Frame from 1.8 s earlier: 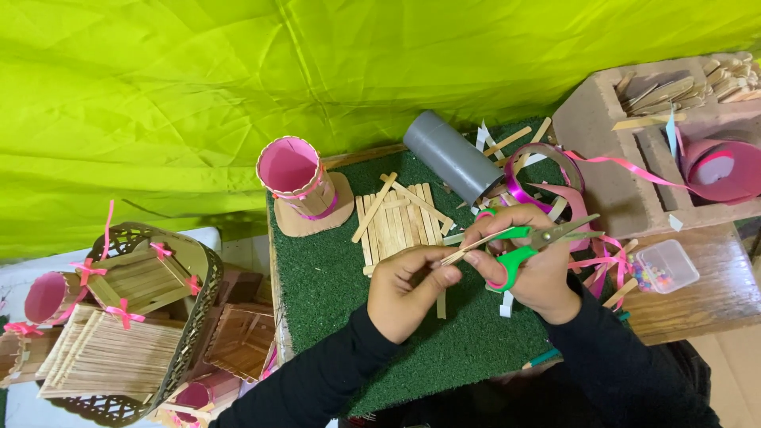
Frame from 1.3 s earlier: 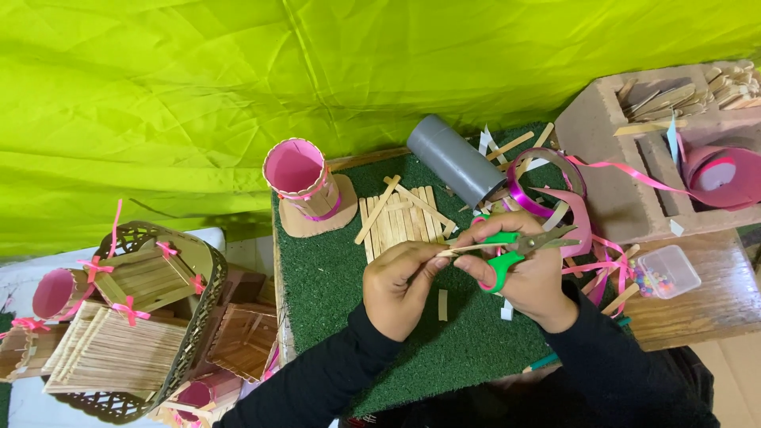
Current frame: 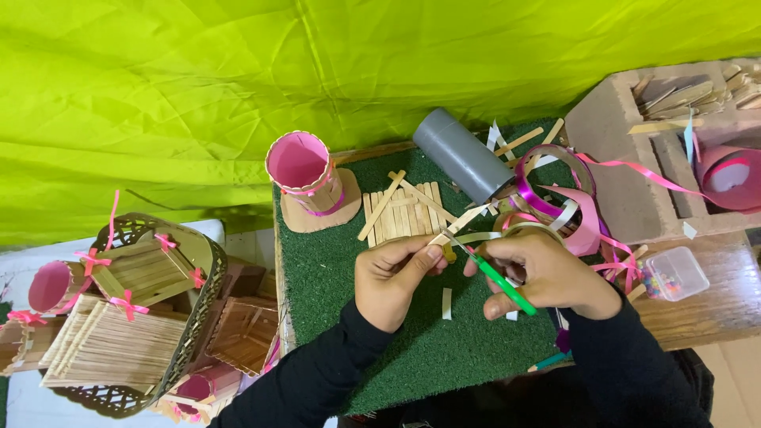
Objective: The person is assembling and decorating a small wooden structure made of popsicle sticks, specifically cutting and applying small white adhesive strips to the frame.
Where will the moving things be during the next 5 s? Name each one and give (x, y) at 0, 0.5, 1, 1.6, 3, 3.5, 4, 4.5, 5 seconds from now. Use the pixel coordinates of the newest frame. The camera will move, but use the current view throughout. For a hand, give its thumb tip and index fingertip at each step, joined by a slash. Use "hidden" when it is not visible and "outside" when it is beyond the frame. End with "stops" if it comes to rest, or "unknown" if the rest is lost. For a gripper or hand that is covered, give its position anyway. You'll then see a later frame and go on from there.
green-handled scissors: (485, 266) (486, 267) (485, 267) (514, 287) (543, 282) stops
wooden popsicle stick: (455, 227) (457, 227) (458, 228) (488, 251) (412, 222) (403, 216) (424, 232) (441, 242) (436, 231)
teal pencil: (549, 361) (549, 361) (549, 361) (549, 361) hidden hidden hidden (522, 195) (485, 268)
left hand: (441, 249)/(444, 240) (438, 249)/(444, 242) (441, 251)/(444, 244) (470, 270)/(474, 263) (410, 230)/(418, 220) (406, 221)/(409, 206) (430, 240)/(432, 225) (445, 251)/(440, 234) (449, 246)/(438, 222)
right hand: (479, 319)/(488, 290) (479, 318)/(495, 289) (475, 316)/(495, 292) (490, 337)/(502, 321) (494, 383)/(509, 337) (476, 396)/(447, 374) (613, 312)/(586, 284) (530, 217)/(529, 211) (449, 226)/(442, 220)

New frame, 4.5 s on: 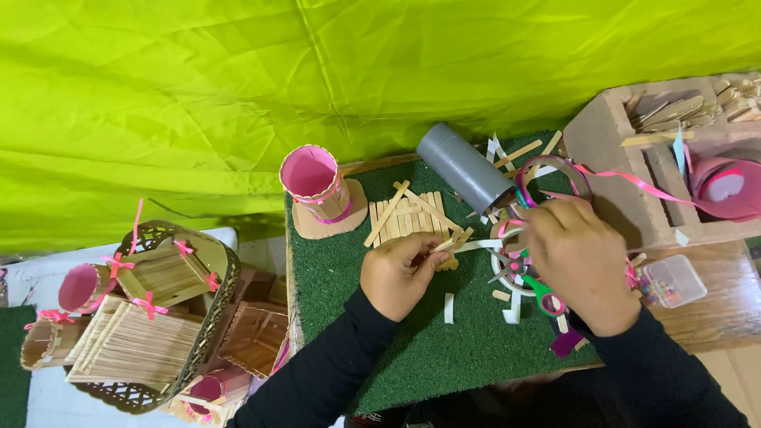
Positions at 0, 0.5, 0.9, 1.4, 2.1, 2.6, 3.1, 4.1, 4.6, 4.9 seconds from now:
wooden popsicle stick: (442, 246) (437, 235) (438, 230) (455, 242) (452, 241) (454, 244) (451, 248) (456, 239) (459, 232) (463, 230)
teal pencil: (521, 202) (489, 274) stops
left hand: (446, 254)/(441, 238) (451, 250)/(440, 227) (436, 234)/(429, 218) (386, 211)/(384, 203) (385, 211)/(383, 203) (417, 244)/(422, 234) (429, 271)/(425, 269) (440, 270)/(444, 269) stops
right hand: (528, 222)/(527, 217) (449, 230)/(442, 225) (446, 240)/(446, 223) (465, 239)/(461, 239) (469, 236)/(466, 242) (460, 247)/(454, 236) (457, 254)/(451, 247) (465, 241)/(463, 236) (473, 223)/(481, 233) (481, 214)/(479, 212)

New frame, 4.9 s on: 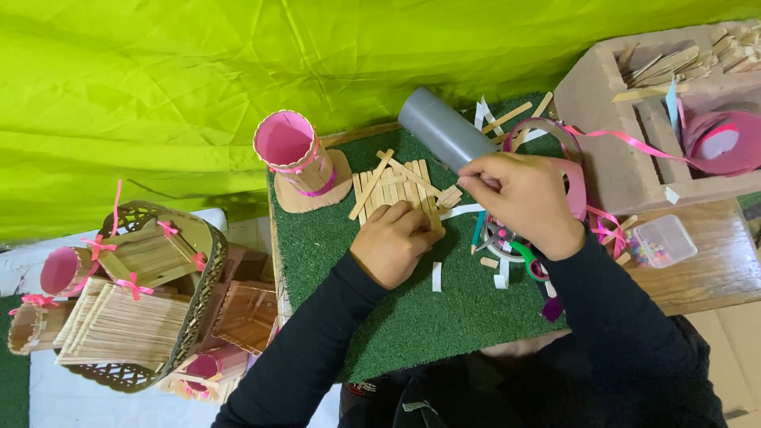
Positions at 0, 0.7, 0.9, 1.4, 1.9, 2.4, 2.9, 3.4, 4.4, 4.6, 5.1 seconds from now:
green-handled scissors: (523, 251) (523, 251) (523, 251) (523, 251) (523, 251) (544, 244) (576, 261) (607, 277) (588, 281) stops
roll of white adhesive tape: (509, 238) (509, 238) (509, 238) (509, 238) (509, 238) (509, 238) (522, 232) (515, 228) (527, 231) stops
left hand: (431, 242)/(432, 238) (429, 222)/(430, 227) (394, 212)/(401, 225) (396, 219)/(383, 237) (415, 222)/(406, 233) (466, 255)/(468, 239) (483, 249)/(486, 236) (504, 259)/(518, 251) (512, 244)/(532, 227) (514, 251)/(535, 234) (516, 253)/(539, 236)
right hand: (467, 178)/(465, 176) (491, 160)/(489, 154) (520, 137)/(520, 129) (602, 105)/(605, 107) (529, 266)/(518, 257) (531, 263)/(530, 223) (563, 265)/(556, 240) (590, 284)/(585, 238) (579, 303)/(579, 258) (584, 303)/(577, 256) (587, 303)/(580, 265)

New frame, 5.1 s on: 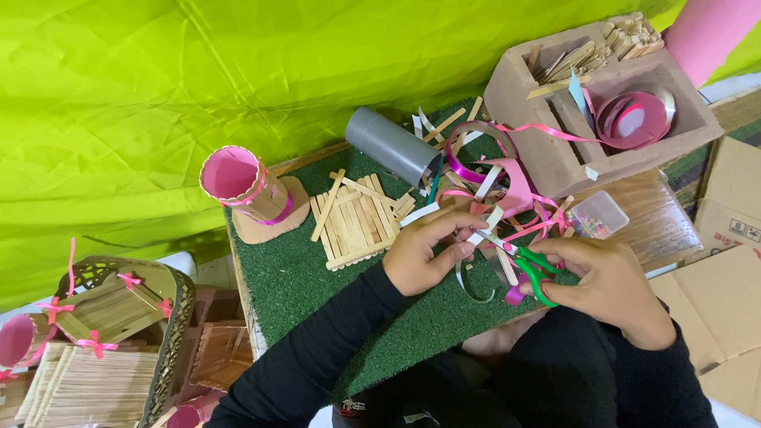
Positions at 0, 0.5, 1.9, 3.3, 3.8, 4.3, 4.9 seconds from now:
green-handled scissors: (520, 258) (519, 257) (530, 284) (519, 265) (518, 263) (518, 288) (539, 289)
small white adhesive piece: hidden hidden hidden hidden (476, 243) (473, 233) (458, 218)
left hand: (467, 246)/(484, 227) (467, 247)/(484, 219) (451, 260)/(509, 244) (475, 252)/(484, 237) (471, 251)/(484, 233) (464, 254)/(496, 228) (472, 254)/(482, 211)
right hand: (543, 282)/(530, 248) (532, 285)/(533, 250) (561, 309)/(522, 303) (542, 291)/(532, 258) (535, 286)/(529, 260) (516, 327)/(515, 287) (532, 319)/(537, 275)

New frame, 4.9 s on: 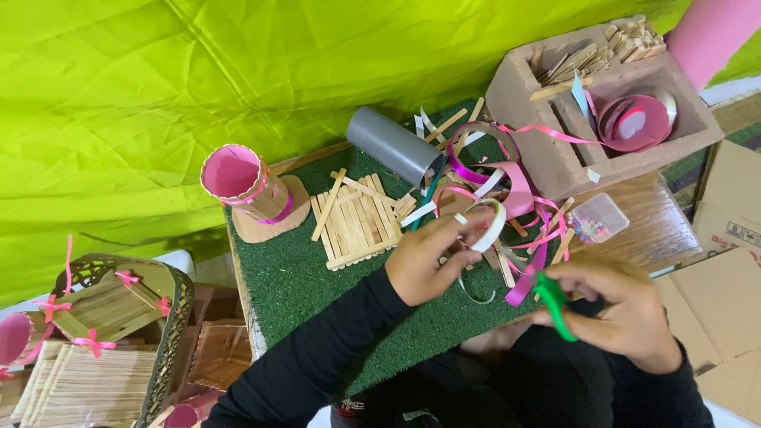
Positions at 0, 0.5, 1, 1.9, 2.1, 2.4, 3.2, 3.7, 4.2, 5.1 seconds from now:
green-handled scissors: (545, 291) (532, 276) (561, 249) (537, 236) (528, 243) (527, 245) (534, 258) (522, 252) (523, 239) (525, 262)
roll of white adhesive tape: (480, 226) (485, 226) (495, 251) (471, 222) (470, 222) (471, 223) (483, 231) (469, 224) (475, 229) (469, 229)
small white adhesive piece: (460, 219) (453, 213) (467, 233) (482, 249) (483, 248) (484, 247) (453, 212) (458, 218) (456, 213) (444, 201)
left hand: (474, 255)/(485, 213) (476, 252)/(488, 212) (487, 275)/(499, 241) (459, 254)/(498, 238) (461, 255)/(487, 243) (467, 258)/(490, 240) (481, 259)/(479, 219) (483, 259)/(477, 229) (477, 254)/(477, 210) (470, 251)/(473, 205)
right hand: (534, 321)/(539, 277) (540, 293)/(543, 268) (516, 255)/(539, 230) (511, 251)/(531, 222) (508, 243)/(522, 220) (537, 251)/(522, 226) (499, 251)/(535, 232) (489, 247)/(516, 230) (489, 238)/(516, 212) (531, 300)/(525, 257)

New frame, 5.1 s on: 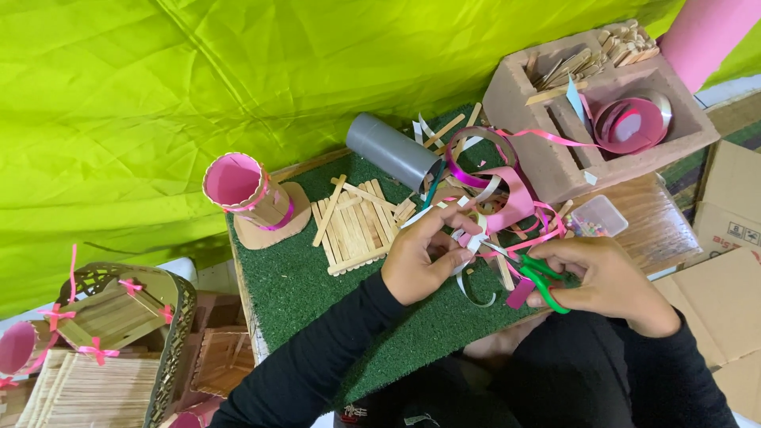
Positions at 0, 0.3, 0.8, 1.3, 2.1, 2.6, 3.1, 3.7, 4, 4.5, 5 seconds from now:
green-handled scissors: (524, 264) (524, 263) (523, 262) (532, 268) (519, 290) (519, 289) (516, 298) (510, 295) (507, 292) (508, 293) (502, 301)
small white adhesive piece: (442, 204) (442, 205) (441, 205) (446, 209) (474, 241) (475, 245) (474, 243) (476, 242) (475, 244) (479, 246) (473, 240)
small white adhesive piece: hidden hidden (480, 235) (473, 244) (460, 258) (460, 262) (459, 275) (455, 265) (454, 268) (457, 271) (455, 265)
left hand: (469, 253)/(471, 208) (470, 255)/(470, 208) (470, 257)/(469, 203) (472, 260)/(472, 199) (471, 263)/(490, 230) (464, 266)/(491, 232) (465, 265)/(488, 236) (459, 268)/(490, 236) (471, 266)/(493, 234) (467, 272)/(489, 247) (474, 264)/(489, 230)
right hand: (531, 301)/(524, 259) (551, 288)/(524, 253) (546, 286)/(529, 256) (535, 295)/(532, 259) (533, 329)/(515, 309) (560, 309)/(532, 296) (565, 318)/(514, 301) (560, 313)/(512, 315) (536, 317)/(509, 324) (557, 305)/(512, 327) (555, 313)/(502, 329)

